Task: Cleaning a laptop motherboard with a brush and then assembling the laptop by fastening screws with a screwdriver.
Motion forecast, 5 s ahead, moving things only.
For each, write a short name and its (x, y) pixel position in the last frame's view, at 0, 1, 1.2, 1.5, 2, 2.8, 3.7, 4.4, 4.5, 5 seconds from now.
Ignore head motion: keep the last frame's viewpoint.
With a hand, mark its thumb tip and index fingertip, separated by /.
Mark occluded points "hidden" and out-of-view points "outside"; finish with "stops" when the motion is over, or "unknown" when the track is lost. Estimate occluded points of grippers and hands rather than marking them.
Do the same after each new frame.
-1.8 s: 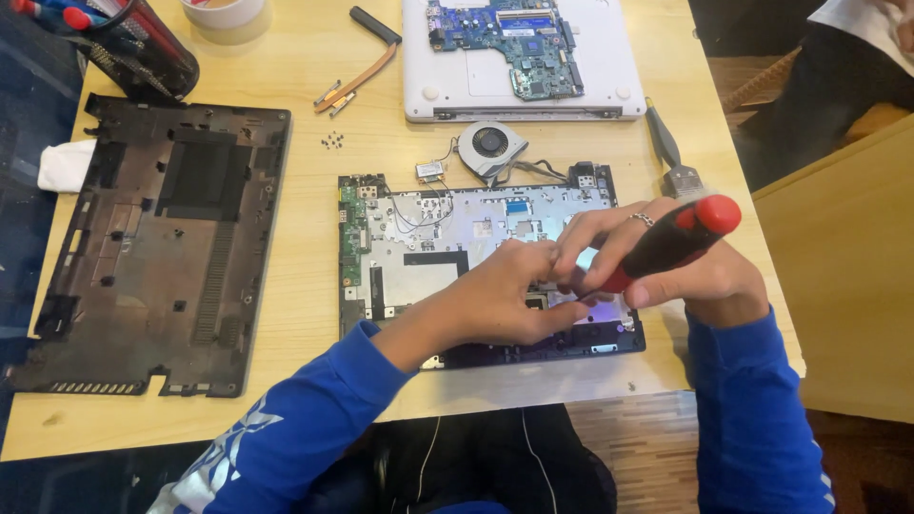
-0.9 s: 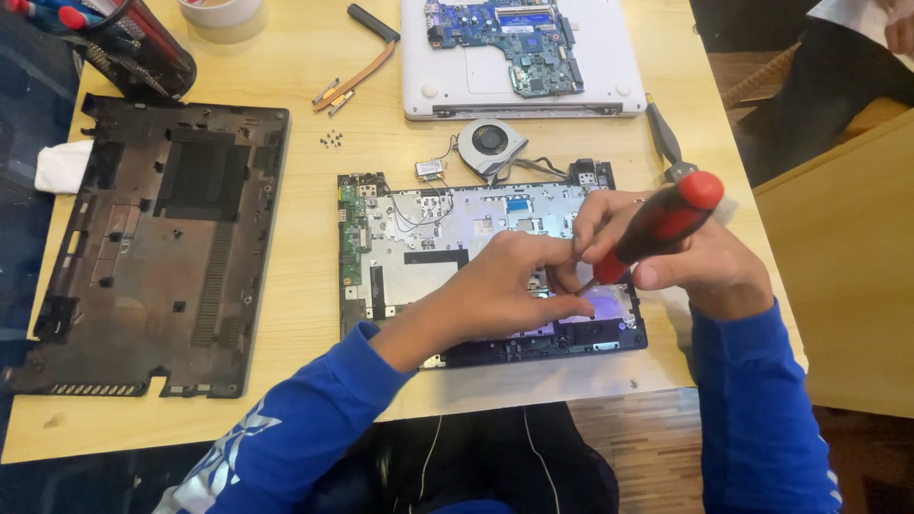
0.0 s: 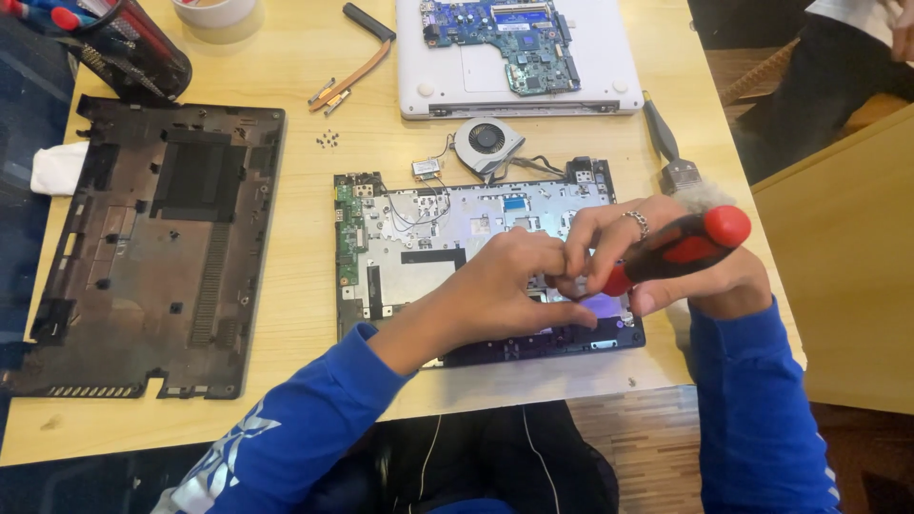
red and black screwdriver: (660, 257) (713, 152) (711, 152) (708, 148) (688, 148) (615, 172) (545, 205) (546, 189) (546, 192) (556, 171)
open laptop chassis with metal plate: (486, 266) (486, 266) (486, 266) (486, 266) (486, 266) (486, 266) (503, 262) stops
left hand: (595, 326)/(578, 296) (563, 304)/(564, 277) (567, 273)/(562, 276) (514, 209)/(512, 203) (332, 144)/(334, 154) (333, 150)/(341, 159) (351, 150)/(352, 149) (302, 192)/(312, 207) (307, 195)/(313, 195) (405, 154)/(404, 131)
right hand: (639, 312)/(598, 297) (684, 189)/(663, 169) (687, 183)/(667, 160) (684, 175)/(670, 150) (657, 174)/(642, 153) (600, 213)/(576, 195) (546, 220)/(545, 196) (549, 211)/(550, 185) (548, 213)/(551, 189) (547, 182)/(562, 155)

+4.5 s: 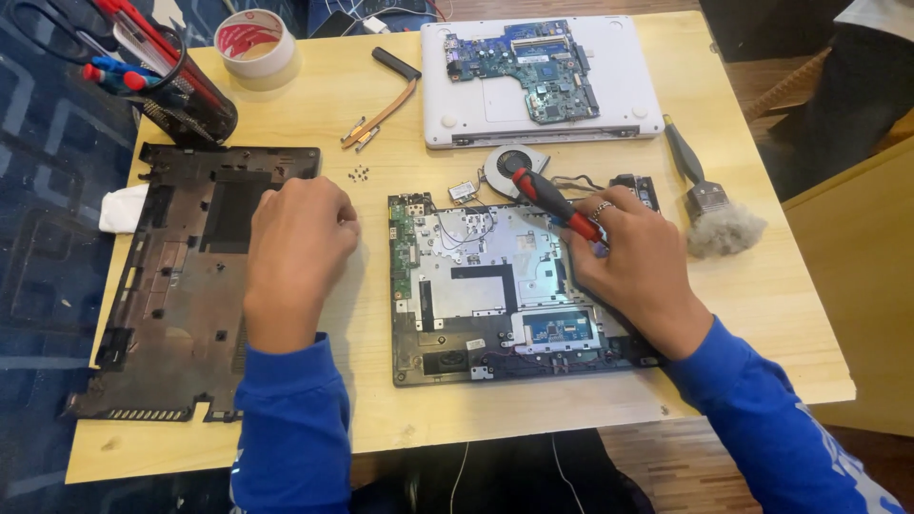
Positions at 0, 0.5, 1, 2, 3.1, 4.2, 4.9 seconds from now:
red and black screwdriver: (571, 217) (580, 197) (512, 183) (535, 158) (541, 199) (562, 250) (548, 235)
open laptop chassis with metal plate: (534, 283) (534, 285) (527, 282) (529, 261) stops
laptop cooling fan: (513, 167) (513, 167) (516, 161) (527, 136) (521, 141) stops
left hand: (343, 227)/(348, 227) (434, 186)/(432, 165) (475, 158)/(462, 112) (514, 198)/(468, 113) (528, 291)/(534, 273) (535, 304)/(531, 286) (530, 294)/(518, 283)
right hand: (573, 238)/(576, 214) (572, 207)/(585, 182) (501, 197)/(533, 168) (505, 172)/(554, 142) (512, 246)/(501, 221) (534, 326)/(512, 297) (534, 294)/(508, 267)

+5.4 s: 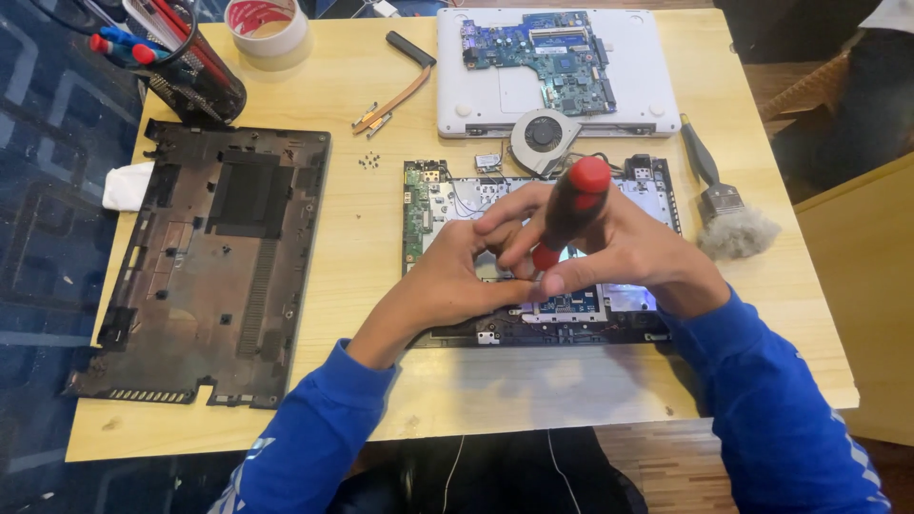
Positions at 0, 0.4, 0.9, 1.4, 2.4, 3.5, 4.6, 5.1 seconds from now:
red and black screwdriver: (564, 221) (550, 224) (556, 224) (577, 204) (635, 121) stops
left hand: (545, 293)/(531, 279) (545, 296)/(534, 276) (542, 292)/(533, 287) (529, 277)/(527, 268) (363, 191)/(344, 229) (352, 213)/(332, 227) (335, 202)/(337, 221) (333, 207)/(347, 216)
right hand: (546, 294)/(509, 262) (535, 295)/(498, 258) (548, 288)/(509, 257) (558, 253)/(529, 242) (604, 140)/(582, 128) (608, 139)/(586, 127) (605, 138)/(584, 130) (601, 144)/(580, 132)

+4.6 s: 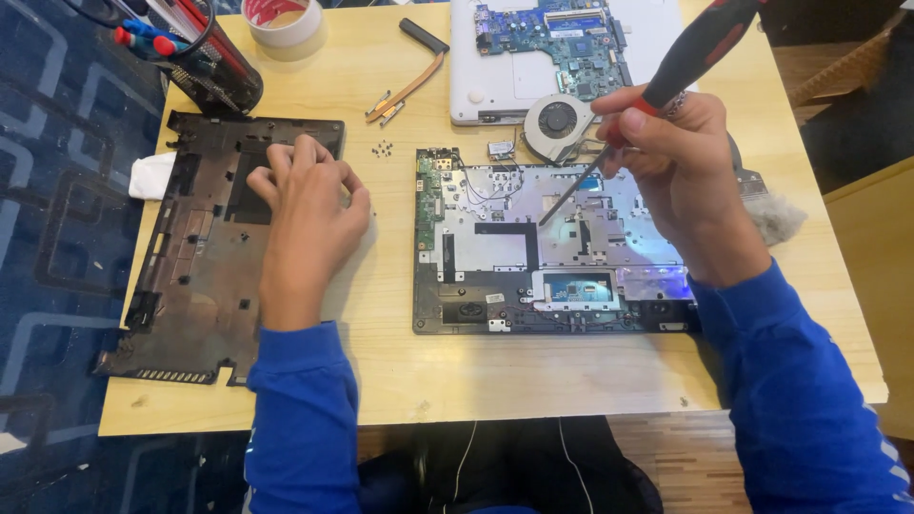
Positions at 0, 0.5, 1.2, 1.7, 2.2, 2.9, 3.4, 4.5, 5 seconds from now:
red and black screwdriver: (651, 100) (646, 104) (597, 148) (570, 194) (579, 202) (586, 221) (587, 225) (581, 221) (572, 236)
left hand: (349, 188)/(351, 207) (347, 193)/(361, 202) (432, 183)/(428, 191) (540, 285)/(542, 275) (543, 290)/(544, 278) (541, 295)/(539, 283) (543, 296)/(542, 286) (552, 301)/(530, 272) (547, 299)/(540, 290)
right hand: (620, 118)/(598, 111) (616, 124)/(595, 112) (563, 177)/(557, 150) (541, 242)/(527, 222) (548, 259)/(535, 236) (553, 278)/(533, 259) (552, 279)/(533, 265) (547, 276)/(534, 259) (562, 283)/(524, 257)

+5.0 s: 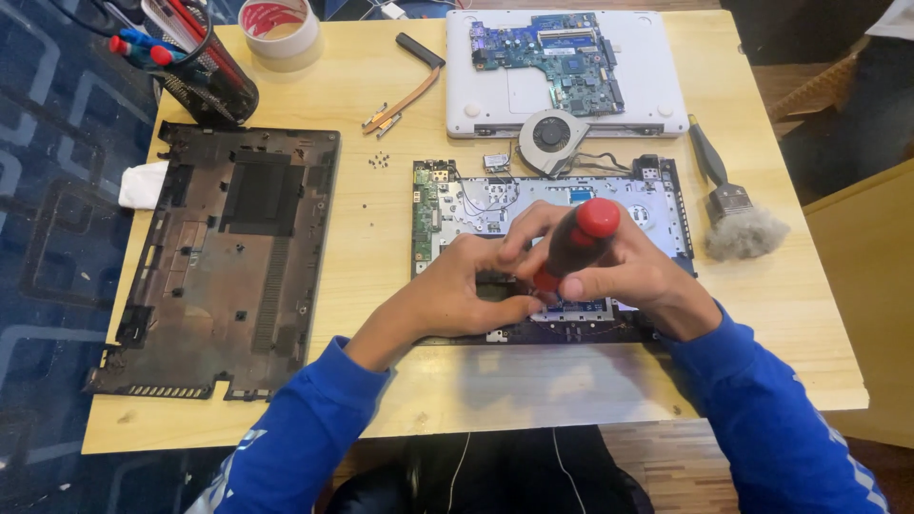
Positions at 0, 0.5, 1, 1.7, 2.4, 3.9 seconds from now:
red and black screwdriver: (571, 250) (571, 245) (585, 234) (603, 191) (619, 180) (601, 188)
left hand: (546, 311)/(538, 302) (546, 309)/(536, 297) (551, 313)/(535, 293) (491, 315)/(487, 305) (480, 266)/(473, 266) (368, 190)/(364, 171)
right hand: (562, 296)/(524, 270) (563, 299)/(516, 268) (557, 292)/(522, 268) (585, 223)/(565, 201) (595, 205)/(577, 186) (574, 218)/(557, 201)

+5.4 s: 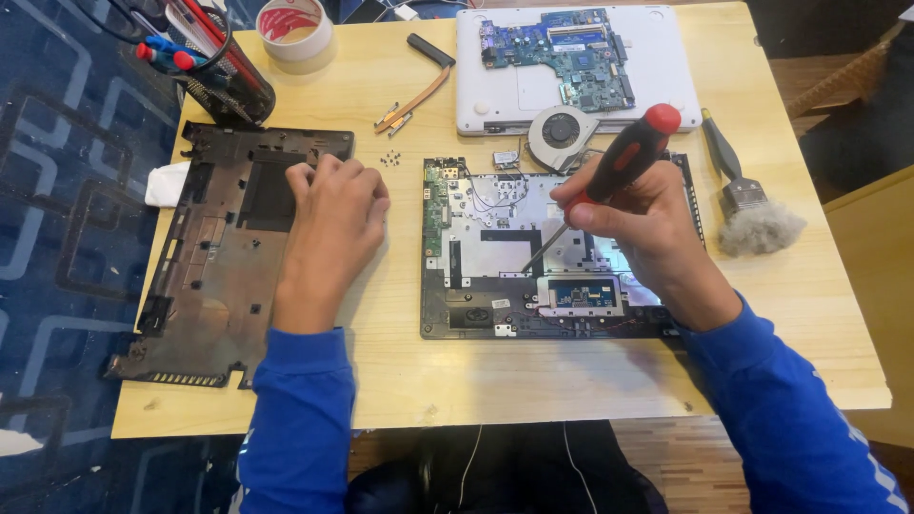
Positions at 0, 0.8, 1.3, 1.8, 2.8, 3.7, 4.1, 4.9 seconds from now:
red and black screwdriver: (600, 186) (600, 185) (598, 187) (609, 173) (646, 140) (576, 207) (578, 200) (589, 204)
metal touchpad bracket: (580, 296) (580, 296) (580, 296) (580, 296) (580, 296) (586, 286) (582, 266) (568, 250)
dusting brush with black handle: (743, 193) (743, 193) (743, 193) (743, 193) (743, 193) (743, 193) (743, 193) (746, 152)
left hand: (384, 204)/(383, 206) (392, 200)/(404, 193) (390, 202)/(408, 188) (390, 200)/(410, 188) (502, 276)/(501, 261) (540, 297)/(533, 299) (529, 260)/(537, 260) (539, 271)/(528, 263)
right hand: (571, 216)/(557, 199) (572, 217)/(556, 199) (573, 214)/(557, 198) (583, 202)/(569, 187) (608, 153)/(610, 145) (574, 218)/(570, 198) (577, 206)/(577, 187) (717, 161)/(743, 162)

